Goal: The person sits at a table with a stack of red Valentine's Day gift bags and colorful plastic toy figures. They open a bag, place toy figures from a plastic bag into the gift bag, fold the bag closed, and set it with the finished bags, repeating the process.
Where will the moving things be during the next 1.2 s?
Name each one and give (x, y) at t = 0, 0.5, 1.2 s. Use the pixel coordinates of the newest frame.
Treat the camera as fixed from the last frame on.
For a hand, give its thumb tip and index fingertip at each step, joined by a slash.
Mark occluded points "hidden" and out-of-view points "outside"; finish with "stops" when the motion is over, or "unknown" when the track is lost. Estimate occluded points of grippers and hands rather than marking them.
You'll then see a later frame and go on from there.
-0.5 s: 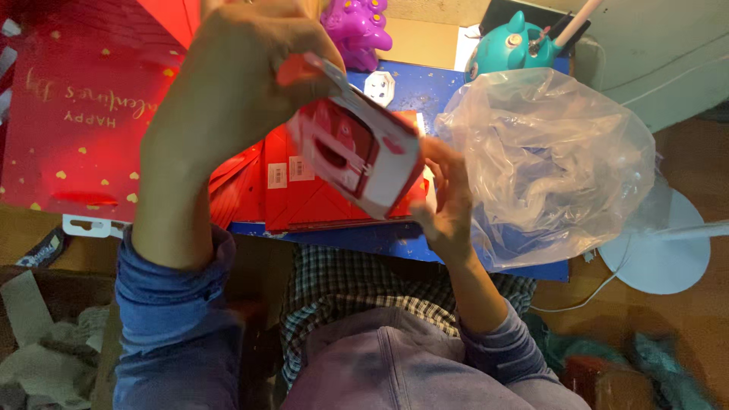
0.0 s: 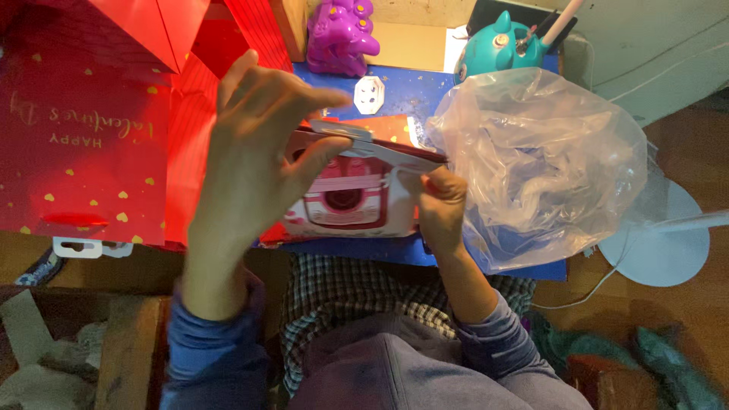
white and red gift bag with camera print: (353, 186) (351, 104) (308, 157)
left hand: (348, 146)/(336, 101) (365, 156)/(312, 116) (351, 207)/(345, 197)
right hand: (407, 177)/(407, 176) (413, 153)/(414, 137) (351, 137)/(349, 115)

